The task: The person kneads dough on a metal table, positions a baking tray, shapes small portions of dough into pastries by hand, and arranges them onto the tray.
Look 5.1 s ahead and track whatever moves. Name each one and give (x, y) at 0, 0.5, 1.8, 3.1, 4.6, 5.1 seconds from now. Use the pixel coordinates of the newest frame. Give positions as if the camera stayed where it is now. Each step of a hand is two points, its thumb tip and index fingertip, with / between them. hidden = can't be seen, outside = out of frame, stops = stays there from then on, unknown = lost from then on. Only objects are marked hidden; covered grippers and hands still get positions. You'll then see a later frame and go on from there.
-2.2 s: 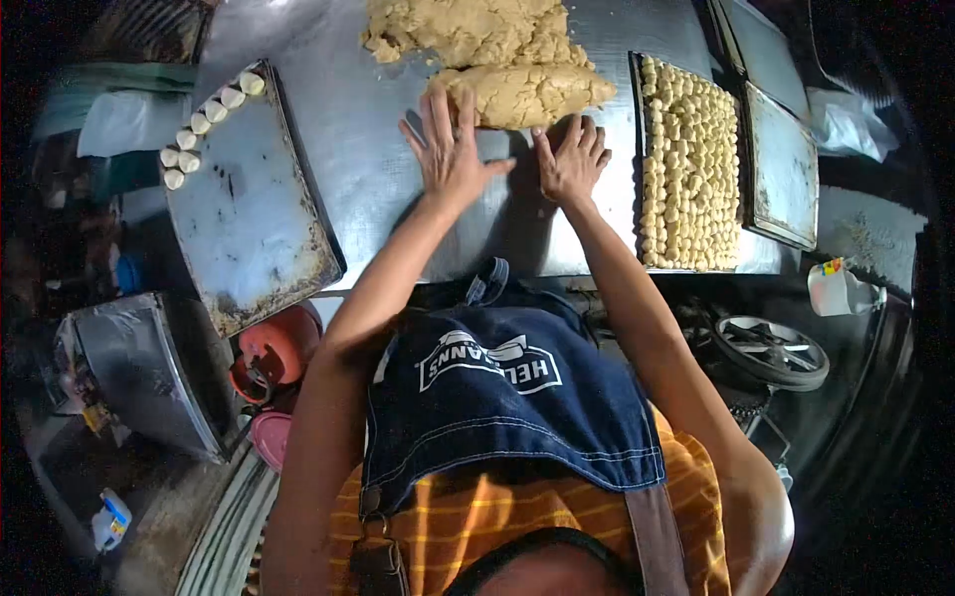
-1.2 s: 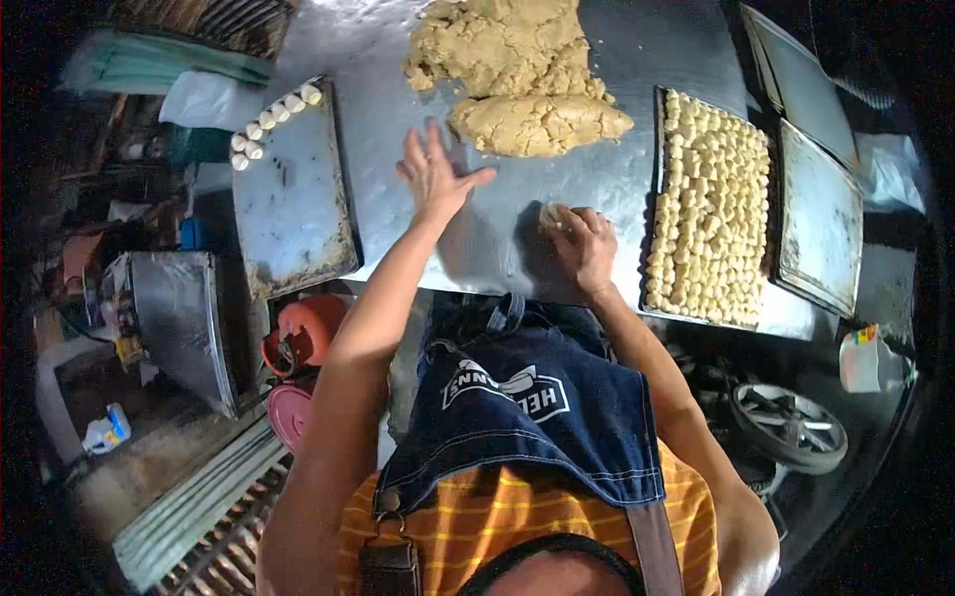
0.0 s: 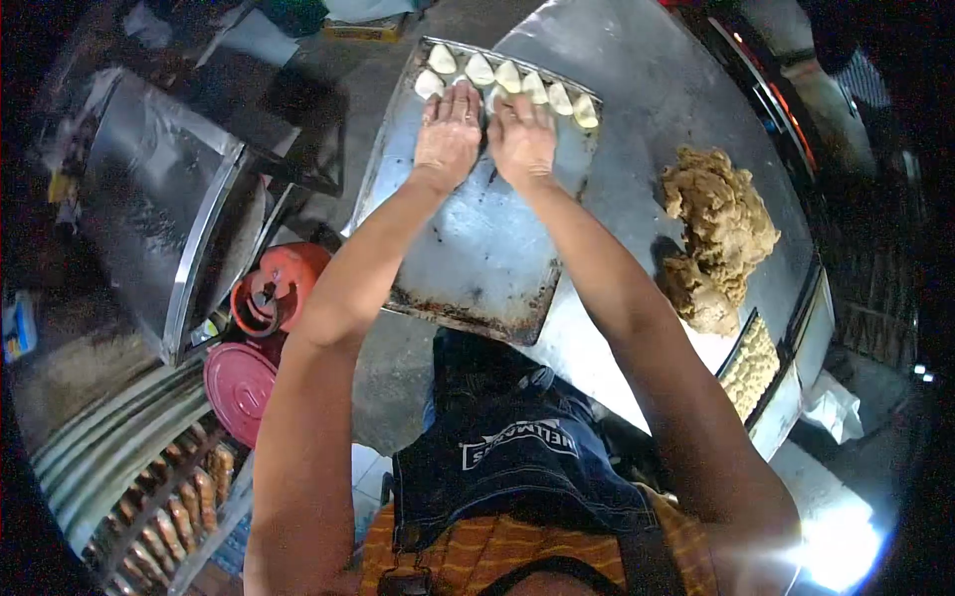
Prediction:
small shaped dough pastry: hidden hidden hidden (691, 392) (680, 353) (694, 380)
left hand: (474, 122)/(471, 90) (587, 261)/(596, 232) (687, 289)/(688, 264) (670, 305)/(668, 300) (676, 351)/(684, 329) (659, 358)/(661, 303)
right hand: (496, 120)/(497, 102) (620, 285)/(629, 268) (701, 358)/(703, 355) (697, 390)/(691, 384) (693, 360)/(689, 346) (702, 385)/(698, 374)

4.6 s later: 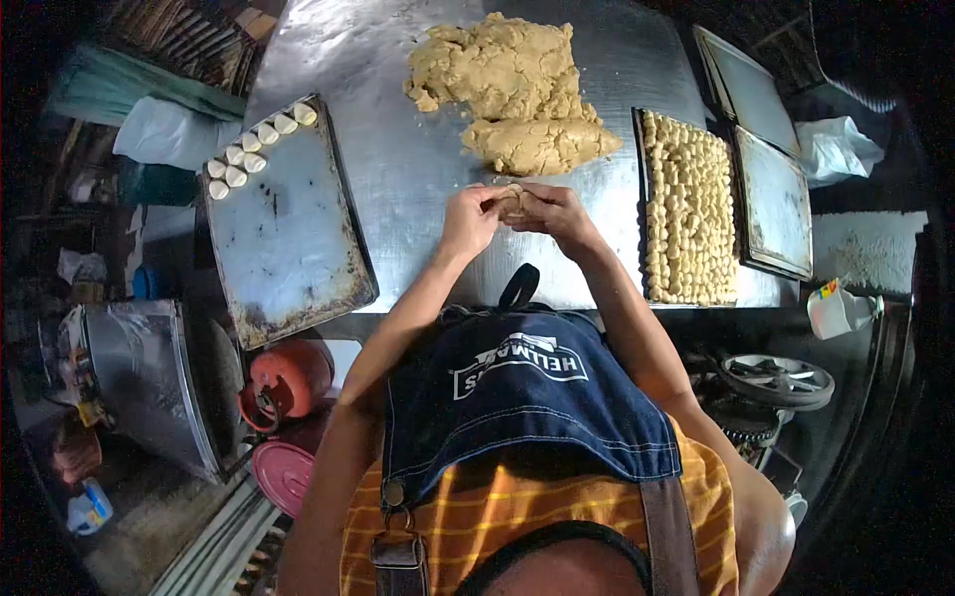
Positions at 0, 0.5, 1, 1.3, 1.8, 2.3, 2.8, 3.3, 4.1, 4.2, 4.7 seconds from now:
small shaped dough pastry: (512, 204) (592, 220) (599, 238) (555, 216) (539, 210) (552, 225) (545, 219) hidden hidden hidden (565, 221)
left hand: (509, 206)/(504, 182) (526, 228)/(467, 180) (561, 214)/(501, 150) (544, 201)/(526, 170) (544, 216)/(540, 209) (545, 236)/(551, 229) (542, 225)/(548, 219) (586, 240)/(581, 235) (515, 215)/(527, 202) (491, 221)/(500, 207) (460, 243)/(464, 230)
right hand: (522, 199)/(513, 191) (604, 218)/(593, 211) (614, 234)/(602, 228) (572, 214)/(562, 204) (545, 212)/(537, 206) (564, 228)/(559, 225) (563, 213)/(561, 212) (569, 245)/(571, 243) (564, 168)/(589, 169) (560, 170)/(593, 165) (578, 212)/(582, 200)

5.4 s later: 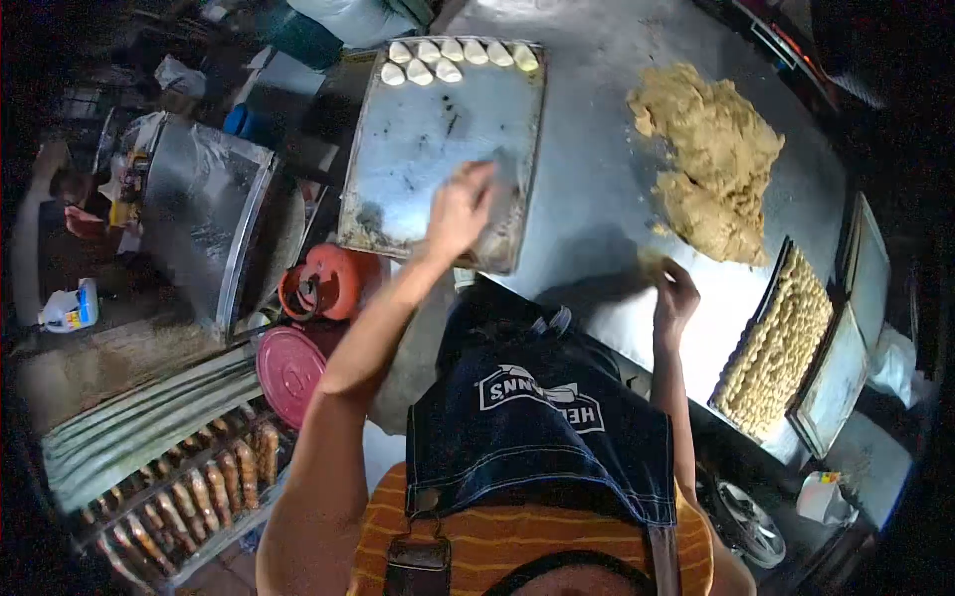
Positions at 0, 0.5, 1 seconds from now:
small shaped dough pastry: (651, 264) (459, 71) hidden
left hand: (491, 188)/(496, 167) (440, 89)/(441, 70) (419, 97)/(420, 85)
right hand: (657, 265)/(662, 260) (463, 74)/(466, 64) (471, 87)/(475, 75)

